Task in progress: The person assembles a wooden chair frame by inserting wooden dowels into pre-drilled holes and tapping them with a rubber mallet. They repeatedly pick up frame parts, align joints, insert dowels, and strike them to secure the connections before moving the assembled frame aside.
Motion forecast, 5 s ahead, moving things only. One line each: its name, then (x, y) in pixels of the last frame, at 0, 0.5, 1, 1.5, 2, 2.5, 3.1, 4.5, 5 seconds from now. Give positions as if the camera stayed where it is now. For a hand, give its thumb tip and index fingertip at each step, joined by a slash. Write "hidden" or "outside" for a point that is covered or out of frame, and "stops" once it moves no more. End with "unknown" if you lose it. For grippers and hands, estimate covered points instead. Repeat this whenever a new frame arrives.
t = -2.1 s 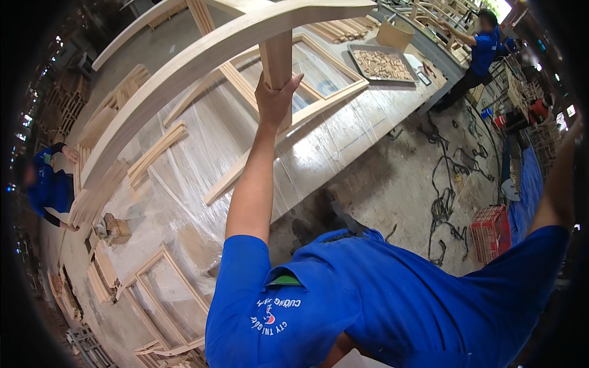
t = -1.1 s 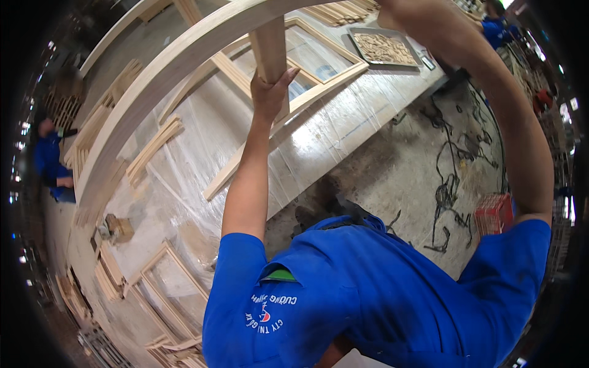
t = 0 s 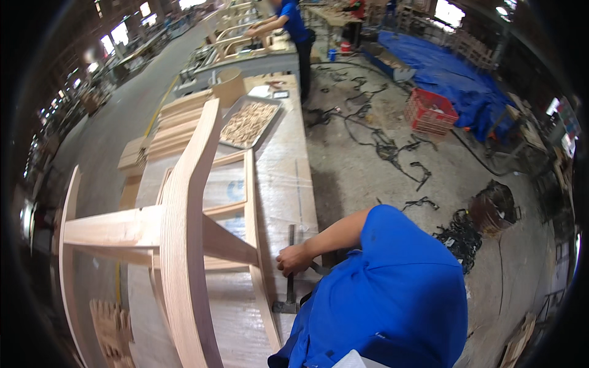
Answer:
black rubber mallet: (290, 281) (286, 280) (274, 256) stops
wooden armrest rail: hidden (204, 361) (283, 277) (297, 148) (282, 175) (245, 170) (238, 154) (269, 180) (271, 181)
wooden armrest rail: hidden hidden (300, 296) (305, 164) (283, 173) (265, 164) (258, 155) (275, 177) (277, 177)
left hand: (194, 351)/(174, 349) outside (316, 311)/(290, 298) (317, 177)/(290, 159) (295, 178)/(267, 178) (247, 165)/(243, 173) (236, 145)/(235, 159) (274, 171)/(261, 175) (273, 173)/(263, 174)
right hand: (296, 275)/(290, 274) (296, 265)/(286, 262) (319, 317)/(293, 315) (305, 220)/(295, 215) (298, 212)/(293, 216) (269, 171)/(270, 181) (266, 158)/(268, 168) (250, 137)/(247, 140) (248, 138)/(247, 139)

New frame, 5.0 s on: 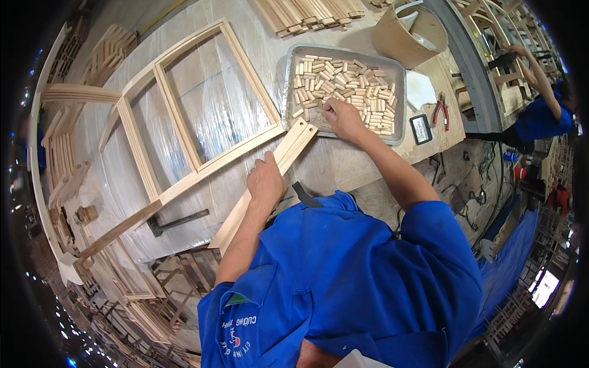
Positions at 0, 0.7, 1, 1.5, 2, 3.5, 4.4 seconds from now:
right hand: (323, 114)/(324, 112) (302, 125)/(301, 123) (304, 124)/(302, 120) (301, 125)/(306, 122) (376, 107)/(376, 108) (326, 88)/(324, 84) (333, 78)/(334, 76)

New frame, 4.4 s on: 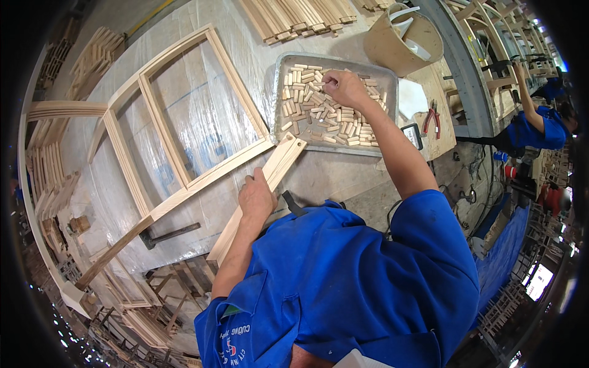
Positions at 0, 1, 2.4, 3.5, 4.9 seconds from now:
wooden armrest rail: (252, 191) (252, 192) (251, 196) (263, 138) (179, 272)
wooden armrest rail: (261, 196) (261, 196) (260, 201) (281, 152) (298, 164)
left hand: (269, 192)/(259, 177) (269, 192)/(259, 177) (265, 188)/(259, 177) (301, 138)/(266, 108) (216, 250)/(208, 240)
right hand: (324, 89)/(325, 86) (337, 108)/(335, 105) (311, 143)/(311, 140) (266, 163)/(264, 147) (233, 214)/(215, 205)

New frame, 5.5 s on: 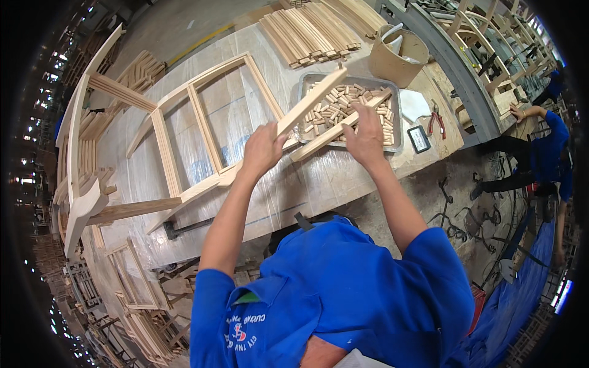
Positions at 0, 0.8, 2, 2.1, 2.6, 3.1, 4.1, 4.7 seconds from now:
wooden chair frame: (166, 152) (166, 152) (124, 146) (120, 147) (147, 153) (165, 148) (163, 150) (142, 155)
wooden armrest rail: (285, 124) (357, 120) (156, 176) (152, 179) (158, 198) (163, 206) (163, 205) (155, 193)
wooden armrest rail: (342, 126) (328, 104) stops
left hand: (283, 137)/(276, 129) (286, 99)/(280, 89) (134, 174)/(99, 170) (130, 176)/(100, 170) (188, 207)/(155, 197) (209, 184)/(208, 186) (208, 183)/(208, 182) (166, 203)/(156, 186)
right hand: (341, 128)/(343, 108) (364, 128)/(354, 117) (154, 207)/(148, 192) (153, 203)/(147, 190) (222, 193)/(208, 157) (238, 196)/(230, 164) (230, 196)/(228, 172) (242, 219)/(240, 206)

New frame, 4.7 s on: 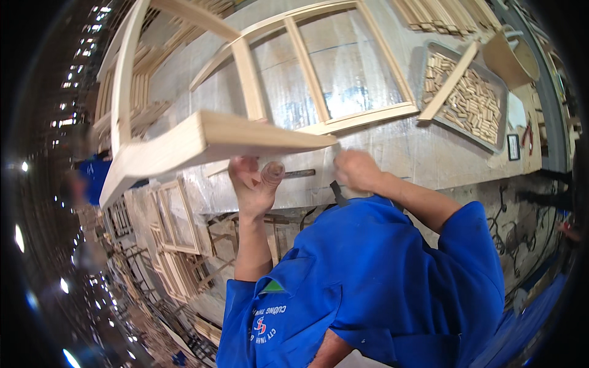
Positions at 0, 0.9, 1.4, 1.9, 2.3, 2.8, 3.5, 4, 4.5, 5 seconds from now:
wooden chair frame: (248, 83) (231, 134) (265, 97) (261, 121) (253, 112) (253, 71) (253, 63) (202, 61) (221, 45) (259, 52)
black rubber mallet: (293, 174) (304, 193) (356, 207) (371, 151) (377, 151) (387, 159) (387, 159) (387, 159) (387, 159) (380, 161)
wooden armrest rail: (262, 138) (263, 137) (272, 138) (288, 127) (281, 113) (287, 111) (287, 111) (163, 181) (139, 159) (173, 127)
left hand: (283, 156)/(262, 128) (253, 106)/(190, 101) (253, 106)/(190, 101) (265, 100)/(199, 89) (251, 83)/(191, 70) (120, 62)/(128, 70) (134, 56)/(125, 54) unknown
right hand: (337, 179)/(337, 163) (325, 198)/(330, 189) (363, 201)/(369, 188) (369, 160)/(377, 153) (371, 152)/(380, 146) (384, 126)/(388, 113) (381, 61)/(386, 52) (347, 65)/(347, 73) (318, 163)/(317, 171) (388, 171)/(387, 162)

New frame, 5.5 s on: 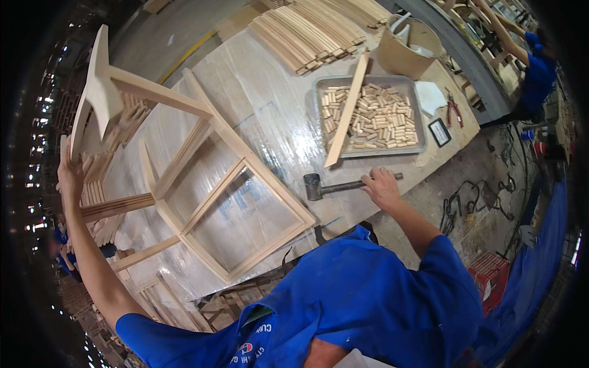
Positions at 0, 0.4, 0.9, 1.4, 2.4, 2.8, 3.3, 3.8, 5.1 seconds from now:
wooden chair frame: (184, 161) (188, 170) (177, 179) (177, 179) (177, 179) (159, 175) (164, 166) (163, 184) (176, 180)
wooden armrest rail: (147, 252) (148, 250) (134, 254) stops
wooden armrest rail: (348, 109) (348, 109) (330, 109) (262, 128) (199, 107) (197, 107) (211, 101) (208, 114) (196, 141)
left hand: (74, 147)/(69, 123) (83, 140)/(76, 120) (219, 212)/(215, 202) (281, 191)/(261, 163) (202, 150)/(108, 105) (190, 101)/(138, 68) (178, 100)/(145, 71) (170, 103)/(132, 79) (240, 121)/(243, 131)
right hand: (365, 190)/(365, 181) (349, 136)/(337, 125) (326, 129)/(305, 115) (266, 178)/(243, 142) (186, 119)/(189, 112) (179, 117)/(187, 106) (193, 122)/(199, 111) (209, 141)/(199, 107) (253, 170)/(272, 143)

